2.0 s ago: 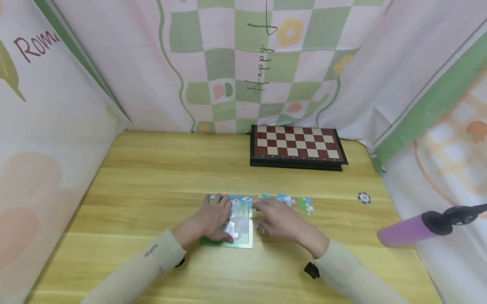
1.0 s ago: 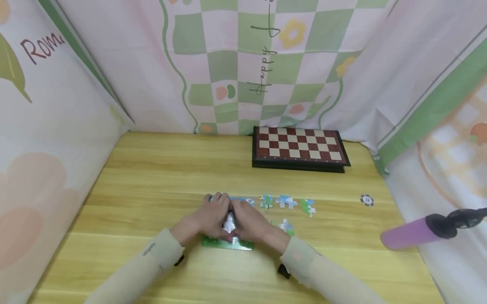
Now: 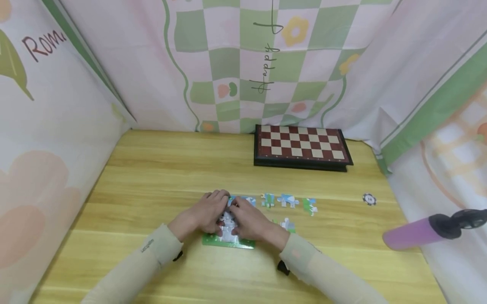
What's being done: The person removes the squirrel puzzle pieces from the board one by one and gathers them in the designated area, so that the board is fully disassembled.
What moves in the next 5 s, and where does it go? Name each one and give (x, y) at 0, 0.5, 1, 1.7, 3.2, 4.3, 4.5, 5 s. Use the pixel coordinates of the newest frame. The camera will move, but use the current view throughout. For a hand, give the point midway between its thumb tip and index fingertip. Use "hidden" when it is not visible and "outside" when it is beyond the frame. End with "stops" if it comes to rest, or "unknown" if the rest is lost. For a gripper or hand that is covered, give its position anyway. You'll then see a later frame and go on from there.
white puzzle piece with squirrel face: (228, 220) (227, 220) (229, 219) (253, 212) (310, 231) stops
left hand: (237, 218) (235, 223) (235, 222) (231, 228) stops
right hand: (239, 221) (238, 220) (238, 221) (261, 209) (317, 226) (240, 223) (234, 230) (235, 232)

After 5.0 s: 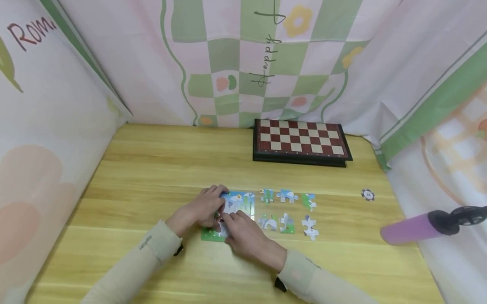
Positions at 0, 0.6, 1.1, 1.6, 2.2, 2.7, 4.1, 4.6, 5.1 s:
gray puzzle piece with squirrel body: (224, 231) (223, 230) (227, 229) (262, 248) (267, 257) stops
green, white and brown puzzle piece: hidden hidden hidden hidden hidden hidden (216, 215) (217, 213) (228, 211)
left hand: (230, 223) (227, 222) (227, 222) (227, 223) (227, 222) (228, 221) (232, 208) stops
right hand: (234, 228) (233, 228) (240, 233) (269, 247) (274, 255) (267, 244) (227, 215) (226, 212) (240, 210)

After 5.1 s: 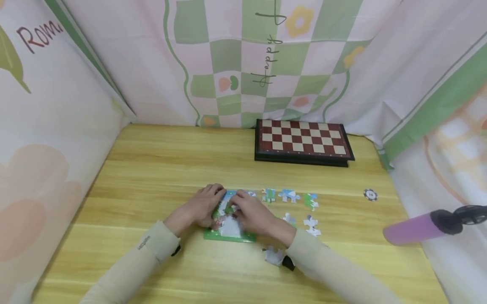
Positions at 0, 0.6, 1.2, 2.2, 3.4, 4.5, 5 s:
green, white and brown puzzle piece: (230, 210) (283, 210) (299, 251) (296, 252) hidden hidden hidden
right hand: (242, 209) (293, 205) (307, 250) (300, 245) (227, 230) (227, 220) (226, 223)

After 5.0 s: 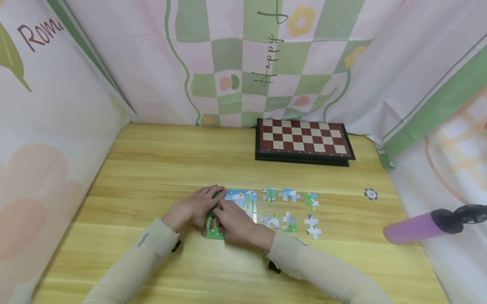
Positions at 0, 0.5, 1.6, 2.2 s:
green corner puzzle piece: (214, 226) (213, 225) (318, 236) (329, 253)
right hand: (227, 223) (225, 227) (322, 234) (334, 255)

